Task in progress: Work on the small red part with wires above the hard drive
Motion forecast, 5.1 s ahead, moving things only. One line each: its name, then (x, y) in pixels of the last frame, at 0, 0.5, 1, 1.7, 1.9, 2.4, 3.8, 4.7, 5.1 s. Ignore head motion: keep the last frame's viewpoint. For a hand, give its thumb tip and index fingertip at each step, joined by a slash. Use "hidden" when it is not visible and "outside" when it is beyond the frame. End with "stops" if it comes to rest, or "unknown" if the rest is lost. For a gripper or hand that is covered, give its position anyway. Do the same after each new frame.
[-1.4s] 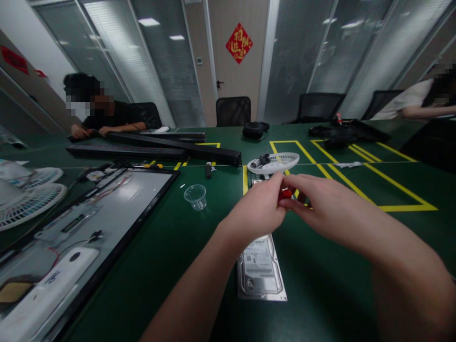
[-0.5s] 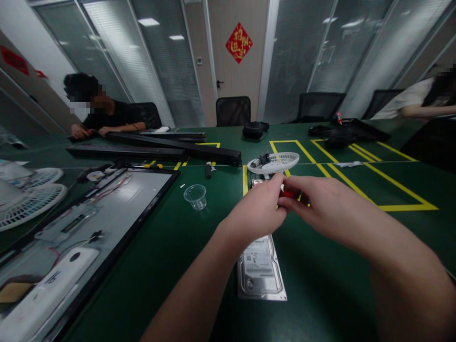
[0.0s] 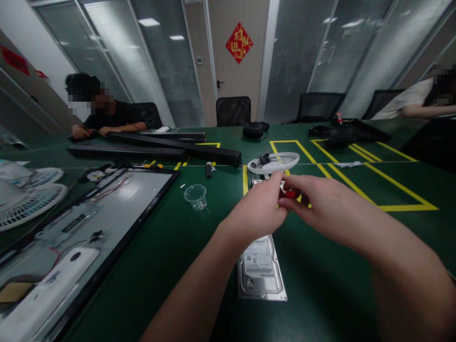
red-orange and black screwdriver: (287, 196) (287, 194) (286, 195) (285, 194) (287, 194) (286, 193) (286, 195) (281, 195) (278, 193)
right hand: (285, 198)/(279, 192) (283, 197)/(281, 194) (281, 198)/(277, 190) (293, 196)/(276, 193) (281, 197)/(280, 193) (283, 196)/(280, 192) (288, 198)/(279, 199) (280, 196)/(270, 195) (283, 193)/(269, 193)

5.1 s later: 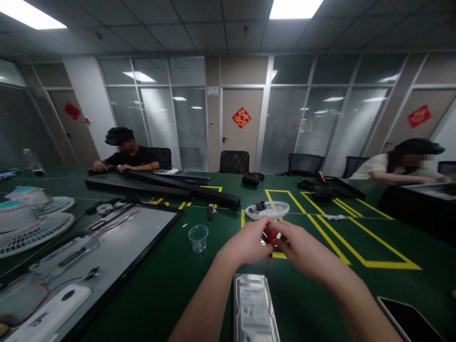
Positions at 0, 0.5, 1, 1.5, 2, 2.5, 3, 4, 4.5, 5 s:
left hand: (273, 249)/(277, 236) (272, 254)/(279, 241) (274, 251)/(278, 234) (269, 246)/(275, 231) (279, 253)/(271, 246) (281, 255)/(270, 249) (279, 255)/(268, 250) (279, 259)/(270, 249) (280, 257)/(270, 251) (280, 262)/(271, 255)
right hand: (276, 239)/(264, 239) (272, 244)/(268, 242) (275, 240)/(266, 241) (268, 236)/(261, 233) (270, 236)/(268, 233) (272, 237)/(269, 226) (272, 237)/(271, 229) (268, 241)/(274, 230) (271, 240)/(272, 230) (270, 241)/(269, 231)

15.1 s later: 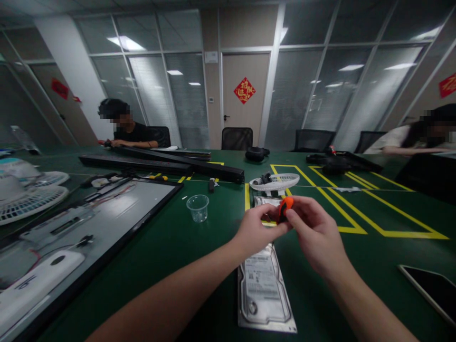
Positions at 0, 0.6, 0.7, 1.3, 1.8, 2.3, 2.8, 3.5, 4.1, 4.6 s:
left hand: (292, 225)/(283, 222) (291, 222)/(283, 225) (290, 221)/(284, 226) (293, 228)/(285, 223) (293, 228)/(282, 224) (290, 224)/(282, 223) (288, 222)/(283, 226) (290, 225)/(288, 226) (290, 226)/(286, 225) (281, 224)/(284, 222)

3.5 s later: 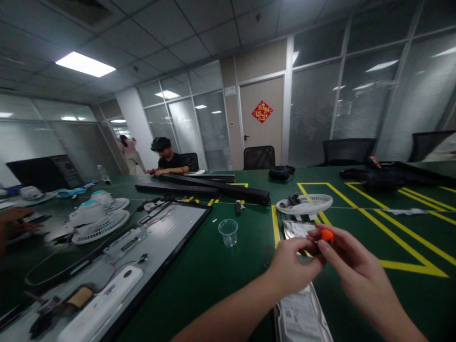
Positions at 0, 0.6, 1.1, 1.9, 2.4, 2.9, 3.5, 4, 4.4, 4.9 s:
red-orange and black screwdriver: (320, 242) (315, 242) (314, 244) (316, 245) (320, 243) (316, 240) (316, 240) (309, 237) (312, 236) (318, 239)
left hand: (327, 259)/(325, 259) (328, 260)/(323, 258) (317, 257)/(320, 255) (320, 256)/(323, 259) (319, 254)/(322, 252) (325, 254)/(325, 260) (323, 264)/(319, 259) (322, 262)/(319, 256) (323, 257)/(320, 249) (324, 254)/(324, 255)
right hand: (319, 242)/(316, 228) (317, 239)/(311, 229) (320, 243)/(315, 227) (317, 244)/(313, 226) (320, 243)/(316, 225) (313, 242)/(310, 228) (314, 247)/(307, 240) (308, 245)/(309, 239) (308, 240)/(314, 240) (317, 236)/(309, 223)

